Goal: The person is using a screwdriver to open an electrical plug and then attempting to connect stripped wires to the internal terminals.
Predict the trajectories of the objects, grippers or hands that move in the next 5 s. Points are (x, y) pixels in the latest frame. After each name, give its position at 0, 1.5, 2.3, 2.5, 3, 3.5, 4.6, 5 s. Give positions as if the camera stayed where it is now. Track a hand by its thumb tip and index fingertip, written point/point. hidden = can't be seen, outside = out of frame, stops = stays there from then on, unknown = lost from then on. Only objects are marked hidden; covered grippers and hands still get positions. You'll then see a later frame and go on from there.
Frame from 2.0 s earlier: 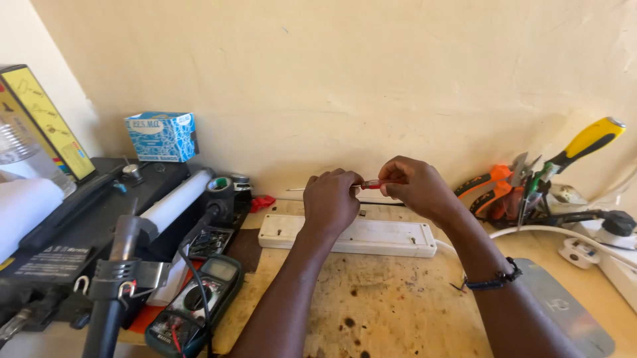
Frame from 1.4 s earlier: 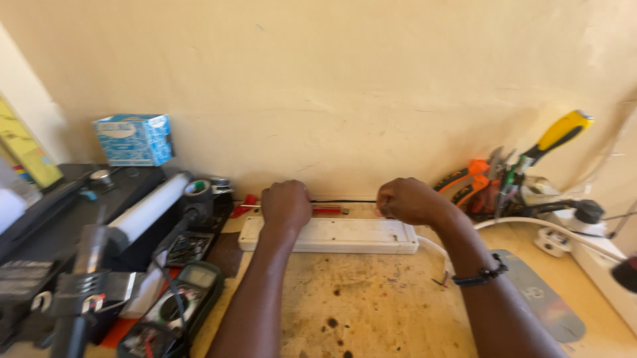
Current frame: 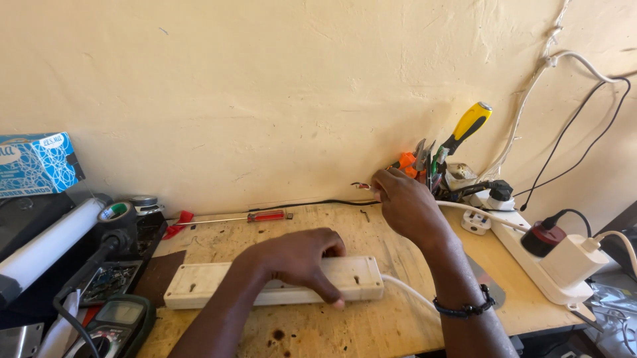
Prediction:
white power cable: (453, 205) (408, 214) (403, 215) (400, 222) (390, 235) (374, 223) (331, 205) (336, 163)
white three-pin plug: (476, 222) hidden hidden hidden (448, 236) (432, 239) (326, 227) (333, 232)
left hand: (340, 305)/(341, 262) (350, 258)/(369, 265) (348, 252)/(361, 246) (350, 247)/(360, 243) (335, 239)/(342, 241) (309, 213)/(321, 213) (302, 186)/(314, 184) (330, 220)/(332, 207)
right hand: (386, 191)/(379, 197) (440, 213)/(459, 218) (449, 216)/(468, 208) (446, 214)/(464, 212) (438, 222)/(458, 218) (424, 237)/(428, 225) (334, 208)/(334, 208) (337, 174)/(335, 175)

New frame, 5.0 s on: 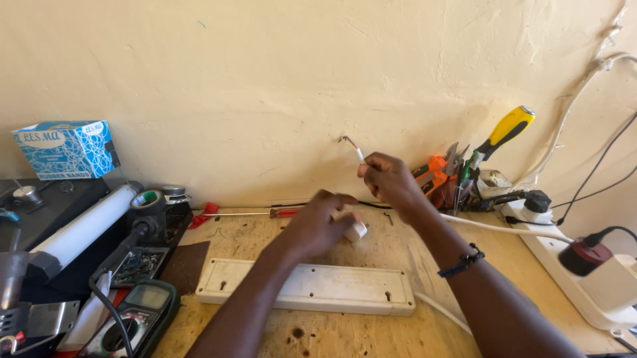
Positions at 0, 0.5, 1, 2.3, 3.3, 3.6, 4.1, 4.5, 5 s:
white power cable: (362, 159) (398, 212) (397, 216) (410, 228) (400, 203) (402, 209) (414, 219) stops
white three-pin plug: (355, 229) (332, 240) stops
left hand: (353, 217)/(356, 204) (307, 239)/(311, 228) (298, 168)/(302, 178) (303, 189)/(316, 172) (312, 182)/(310, 181) (312, 187)/(314, 185) (316, 188)/(319, 183) (327, 192)/(328, 181) (333, 196)/(333, 191)
right hand: (363, 170)/(359, 171) (313, 185)/(314, 194) (313, 197)/(312, 200) (315, 189)/(316, 206) (326, 188)/(326, 186) (324, 189)/(324, 186) (320, 187)/(315, 188) (333, 189)/(327, 194) (337, 188)/(331, 195)

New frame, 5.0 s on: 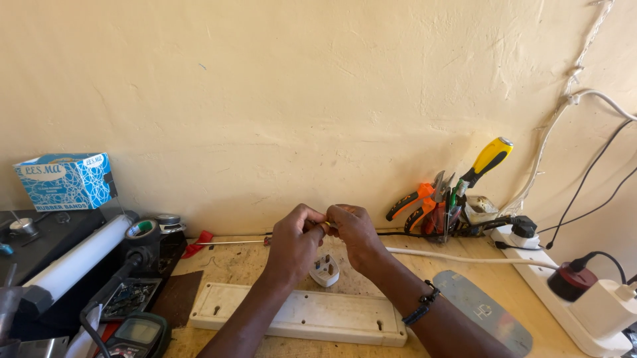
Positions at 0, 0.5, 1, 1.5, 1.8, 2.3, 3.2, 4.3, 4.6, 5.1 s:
white power cable: (406, 252) (404, 251) (402, 240) (427, 231) (426, 240) (405, 251) (443, 245) (412, 253) (428, 251) (438, 247)
left hand: (325, 227)/(325, 221) (326, 236)/(329, 233) (318, 204)/(326, 229) (331, 235)/(330, 235) (324, 239)/(329, 242) (327, 236)/(334, 241) (323, 233)/(332, 232) (344, 245)/(345, 254) (348, 240)/(346, 257) (319, 216)/(328, 225)
right hand: (329, 218)/(323, 224) (326, 222)/(322, 226) (318, 207)/(313, 212) (316, 224)/(323, 228) (323, 219)/(329, 232) (327, 216)/(327, 228) (330, 219)/(335, 232) (333, 213)/(333, 218) (326, 208)/(330, 213) (332, 221)/(325, 213)

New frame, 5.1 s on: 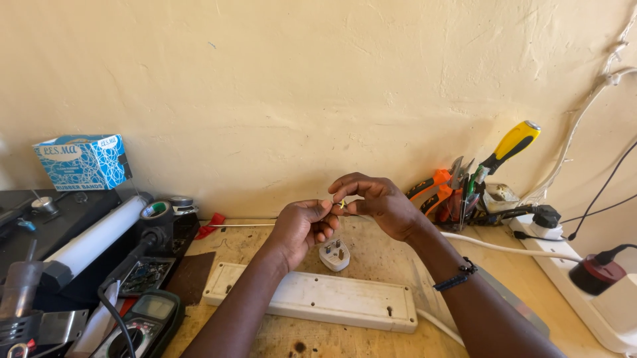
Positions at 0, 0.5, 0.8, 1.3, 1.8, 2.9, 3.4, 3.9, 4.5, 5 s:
white power cable: (454, 236) (444, 230) (439, 232) (443, 228) (456, 238) (443, 237) (441, 229) (358, 211) (361, 221) (362, 222)
orange-handled wire cutters: (440, 182) (440, 182) (440, 182) (440, 182) (440, 182) (440, 182) (440, 182) (440, 182) (439, 179) (433, 158)
left hand: (330, 202)/(339, 211) (348, 217)/(357, 208) (343, 194)/(352, 207) (343, 210)/(346, 211) (334, 211)/(343, 217) (352, 204)/(353, 200) (342, 202)/(346, 195) (317, 189)/(321, 181) (325, 193)/(332, 185) (326, 194)/(334, 187)
right hand: (344, 207)/(337, 198) (348, 190)/(353, 185) (336, 198)/(338, 189) (346, 184)/(347, 176) (331, 207)/(322, 193) (340, 192)/(346, 183) (334, 192)/(336, 172) (393, 186)/(400, 190) (406, 193)/(411, 198) (401, 186)/(406, 197)

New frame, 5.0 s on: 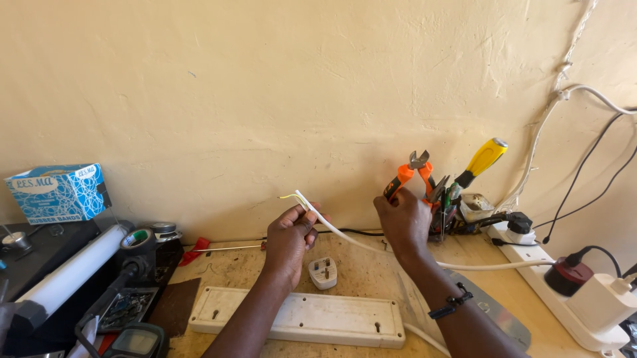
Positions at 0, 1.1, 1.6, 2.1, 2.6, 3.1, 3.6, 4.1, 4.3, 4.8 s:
white power cable: (348, 239) (351, 250) (345, 258) (342, 257) (338, 257) (336, 261) (337, 262) stops
orange-handled wire cutters: (412, 174) (345, 179) (374, 179) (352, 207) (344, 219) (338, 222) (339, 228) (335, 228) (337, 226) (342, 222)
left hand: (312, 213)/(319, 205) (316, 206)/(329, 212) (309, 212)/(318, 216) (309, 212)/(319, 216) (315, 219)/(321, 224) (315, 225)/(320, 231) (316, 229)/(321, 235) (313, 228)/(317, 234) (312, 224)/(314, 234) (316, 228)/(320, 234)
right hand: (384, 201)/(390, 211) (365, 226)/(349, 193) (354, 190)/(348, 172) (360, 219)/(344, 201) (370, 237)/(347, 213) (359, 233)/(342, 218) (348, 239)/(339, 227) (334, 239)/(337, 232) (335, 239)/(338, 229) (355, 229)/(342, 222)

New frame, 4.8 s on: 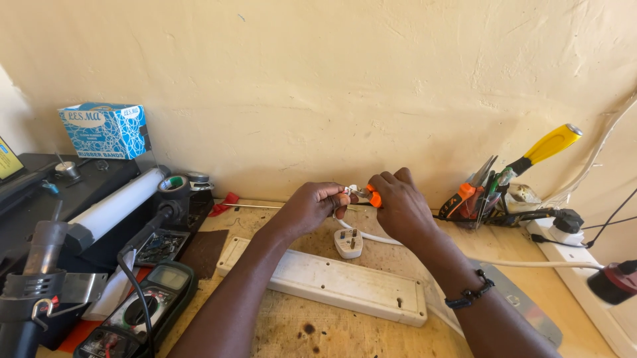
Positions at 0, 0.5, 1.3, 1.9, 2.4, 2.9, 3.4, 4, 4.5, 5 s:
white power cable: (369, 237) (370, 238) (367, 229) (362, 226) (341, 199) (339, 188) (360, 209) stops
orange-handled wire cutters: (374, 196) (373, 198) (381, 199) (384, 211) (378, 220) stops
left hand: (348, 198)/(351, 205) (352, 204)/(348, 218) (343, 197)/(351, 194) (324, 185)/(326, 190) (322, 186)/(324, 195) (317, 169)/(312, 166) (324, 176)/(329, 174) (342, 184)/(338, 177) stops
right hand: (386, 204)/(374, 196) (390, 202)/(376, 194) (391, 205)/(382, 198) (375, 222)/(385, 208) (355, 208)/(351, 203) (351, 202)/(343, 191) (339, 197)/(335, 193) (343, 189)/(339, 175) (349, 179)/(348, 175) (355, 171)/(350, 163)

